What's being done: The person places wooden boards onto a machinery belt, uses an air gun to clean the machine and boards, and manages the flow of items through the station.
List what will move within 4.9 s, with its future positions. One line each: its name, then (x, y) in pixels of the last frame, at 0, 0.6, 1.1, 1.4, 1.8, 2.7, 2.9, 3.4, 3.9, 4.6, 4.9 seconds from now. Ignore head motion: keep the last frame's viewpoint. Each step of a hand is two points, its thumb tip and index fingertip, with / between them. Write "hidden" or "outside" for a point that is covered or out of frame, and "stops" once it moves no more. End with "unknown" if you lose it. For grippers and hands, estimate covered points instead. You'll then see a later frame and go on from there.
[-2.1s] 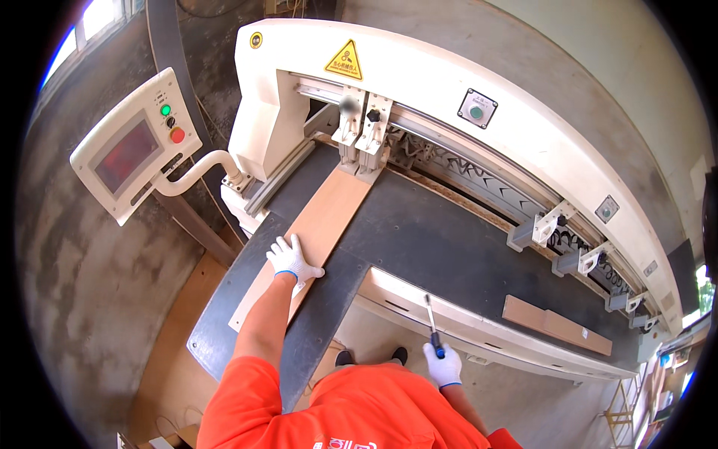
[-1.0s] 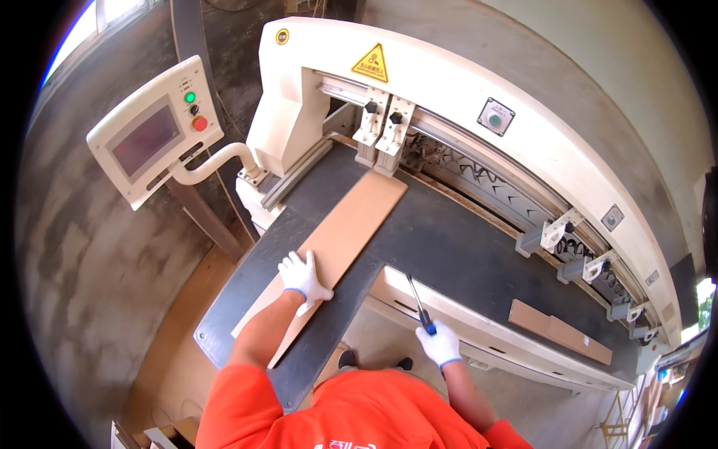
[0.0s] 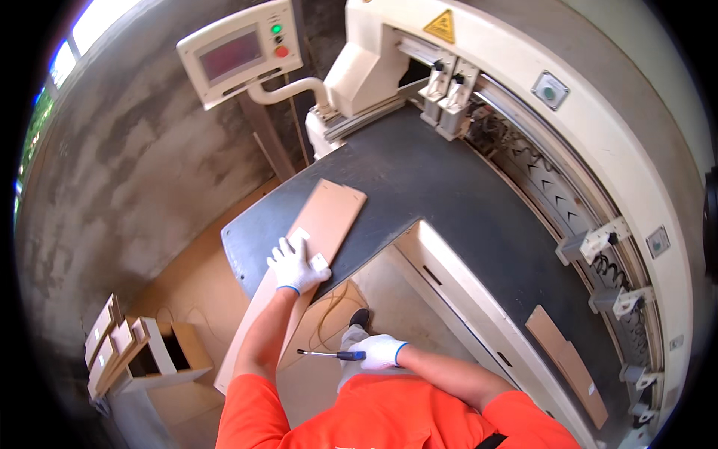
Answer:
blue air gun with metal nozzle: (349, 356) (498, 280) (491, 283) (491, 281) (489, 279) (491, 277) (493, 276) (491, 277) (495, 273) (540, 154) (476, 201)
long narrow wooden board with label: (303, 286) (369, 208) (382, 188) (379, 185) (384, 185) (380, 181) (384, 183) (383, 182) (383, 182) (387, 183) (376, 190)
long narrow wooden board with label: (279, 275) (352, 190) (369, 169) (366, 165) (371, 166) (368, 162) (372, 164) (371, 163) (371, 163) (373, 166) (363, 174)
left hand: (323, 271)/(297, 240) (392, 204)/(383, 169) (410, 173)/(401, 142) (408, 171)/(400, 139) (387, 195)/(381, 156) (396, 180)/(396, 147) (400, 181)/(398, 149) (400, 181)/(398, 148) (402, 183)/(391, 147) (379, 209)/(362, 174) (378, 209)/(363, 174)
right hand: (366, 362)/(358, 357) (496, 275)/(490, 278) (486, 278)/(483, 282) (484, 276)/(481, 279) (483, 273)/(481, 277) (486, 272)/(483, 276) (487, 272)/(484, 275) (485, 272)/(482, 276) (489, 267)/(487, 272) (526, 153)/(526, 167) (461, 209)/(465, 223)

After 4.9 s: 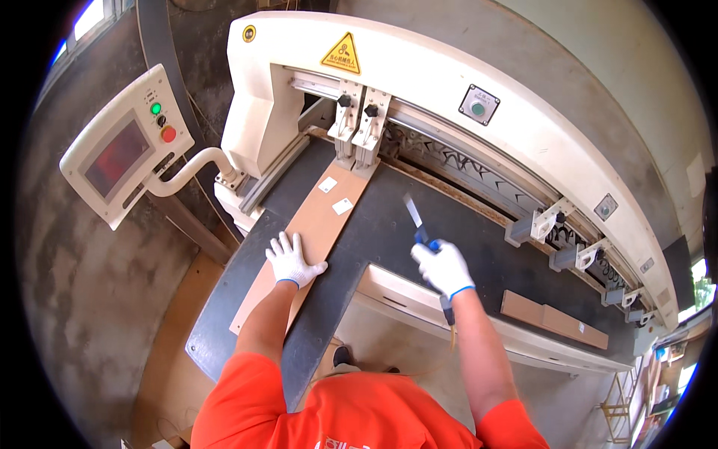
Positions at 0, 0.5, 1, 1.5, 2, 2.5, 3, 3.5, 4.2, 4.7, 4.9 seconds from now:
blue air gun with metal nozzle: (424, 238) (405, 314) (434, 386) (459, 401) (442, 400) (437, 378) (412, 373) stops
left hand: (324, 266)/(294, 235) (316, 261)/(287, 233) (288, 287)/(252, 264) (285, 315)/(252, 297) (289, 327)/(260, 307) (298, 307)/(266, 271) (302, 301)/(275, 262) (302, 301)/(276, 263) (301, 301)/(276, 264) (303, 300)/(277, 264) (297, 288)/(267, 264)
right hand: (413, 252)/(420, 262) (399, 331)/(408, 335) (430, 395)/(432, 397) (456, 410)/(453, 413) (439, 413)/(438, 412) (430, 388)/(433, 388) (404, 381)/(411, 379) (408, 376)/(417, 378) stops

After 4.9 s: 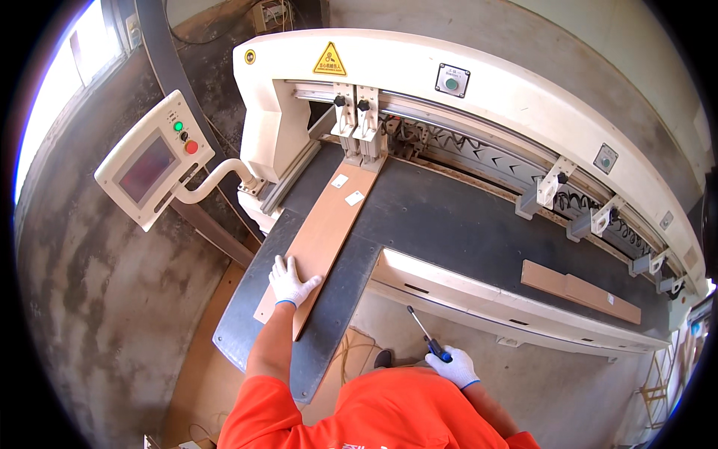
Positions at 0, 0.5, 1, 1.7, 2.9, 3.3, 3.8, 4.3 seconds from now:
blue air gun with metal nozzle: (435, 348) (406, 318) (389, 308) (366, 276) (577, 317) (614, 308) (603, 305) (595, 318)
long narrow wooden board with label: (329, 242) (357, 247) (383, 258) (374, 270) (625, 301) (649, 293) (651, 292) (635, 285)
long narrow wooden board with label: (310, 233) (335, 239) (360, 252) hidden hidden hidden hidden hidden
left hand: (317, 278)/(289, 258) (333, 288)/(307, 278) (359, 327)/(349, 324) (343, 371)/(335, 345) (487, 322)/(483, 311) (564, 279)/(558, 277) (564, 299)/(574, 270) (551, 298)/(560, 271)
right hand: (427, 357)/(438, 359) (397, 323)/(395, 329) (382, 316)/(383, 316) (360, 277)/(355, 282) (573, 314)/(567, 315) (613, 304)/(608, 303) (603, 302)/(595, 306) (589, 316)/(583, 319)

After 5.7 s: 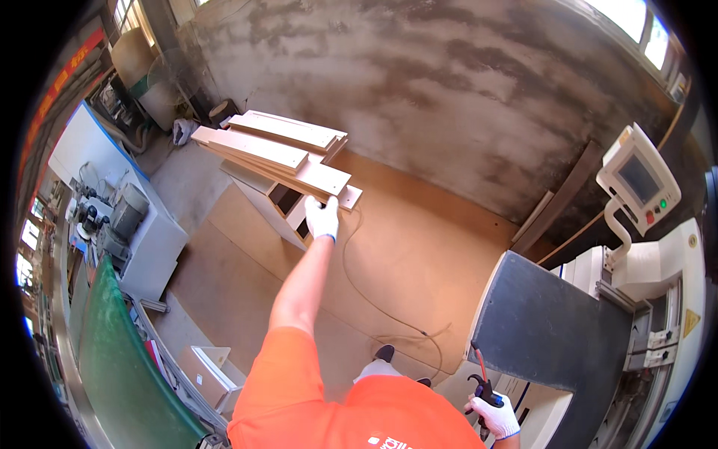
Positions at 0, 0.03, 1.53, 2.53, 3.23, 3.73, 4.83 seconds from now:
blue air gun with metal nozzle: (485, 392) (484, 389) (539, 383) (532, 436) (542, 447) outside (540, 429)
short narrow wooden board with label: hidden hidden hidden (570, 384) (576, 348) (599, 345) (596, 350)
short narrow wooden board with label: hidden hidden (431, 281) (551, 403) (564, 409) (568, 393) (572, 363)
left hand: (335, 198)/(312, 196) (330, 193)/(305, 192) (446, 317)/(448, 304) (532, 400)/(526, 404) (556, 341)/(559, 337) (559, 389)/(580, 384) (552, 370)/(576, 347)
right hand: (473, 400)/(470, 402) (473, 400)/(470, 402) (518, 384)/(522, 379) (525, 432)/(523, 430) (533, 440)/(534, 441) outside (539, 423)/(527, 430)

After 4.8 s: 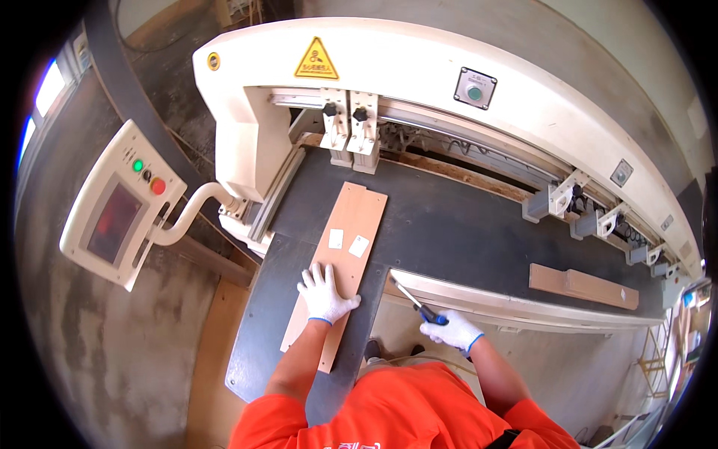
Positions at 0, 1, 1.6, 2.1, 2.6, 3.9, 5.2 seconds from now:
blue air gun with metal nozzle: (430, 315) (473, 265) (481, 175) (480, 191) (437, 330) (426, 384) (421, 379)
short narrow wooden board with label: (326, 260) (331, 212) (332, 214) (327, 217) (323, 230) (327, 229) (325, 223)
short narrow wooden board with label: (349, 269) (340, 228) (346, 227) (347, 226) (344, 236) stops
left hand: (354, 300)/(327, 268) (342, 251)/(319, 220) (352, 246)/(327, 216) (355, 242)/(329, 213) (355, 251)/(326, 225) (340, 243)/(327, 219) (344, 247)/(319, 221)
right hand: (421, 326)/(429, 332) (461, 265)/(466, 254) (471, 181)/(479, 179) (463, 203)/(474, 204) (433, 338)/(446, 348) (416, 386)/(423, 390) (413, 383)/(420, 387)

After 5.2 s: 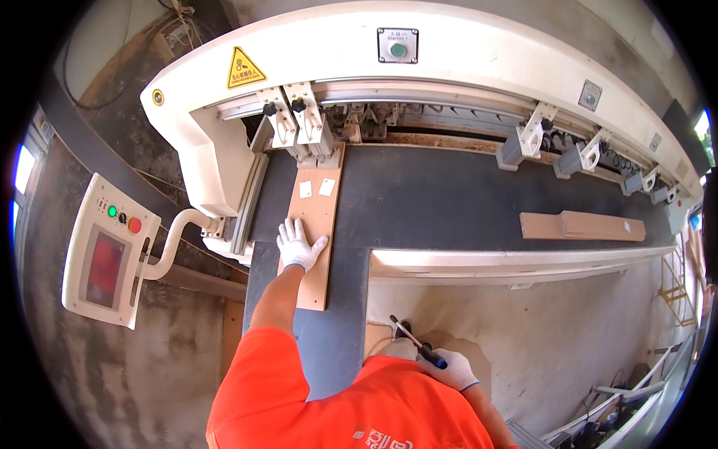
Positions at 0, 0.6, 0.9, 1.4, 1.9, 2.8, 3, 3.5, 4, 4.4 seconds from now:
blue air gun with metal nozzle: (430, 356) (432, 311) (427, 316) (448, 316) (446, 322) (415, 284) (385, 307) (470, 234) stops
short narrow wooden board with label: (298, 220) (300, 228) (298, 227) (301, 225) (300, 223) (360, 240) (350, 236) (331, 239) (312, 224) (313, 227)
short narrow wooden board with label: (320, 223) (323, 227) (321, 227) (323, 225) (323, 224) (330, 245) (319, 234) (307, 234) (291, 220) (291, 224)
left hand: (325, 239)/(295, 220) (336, 259)/(298, 235) (336, 257)/(293, 235) (336, 244)/(292, 221) (334, 243)/(293, 220) (318, 235)/(318, 219) (342, 254)/(314, 235) (337, 278)/(299, 256) (319, 256)/(284, 232) (320, 254)/(285, 230)
right hand: (422, 361)/(432, 364) (422, 321)/(438, 324) (419, 325)/(434, 327) (437, 324)/(449, 329) (437, 328)/(447, 333) (421, 295)/(427, 293) (392, 316)/(399, 314) (459, 236)/(459, 241) stops

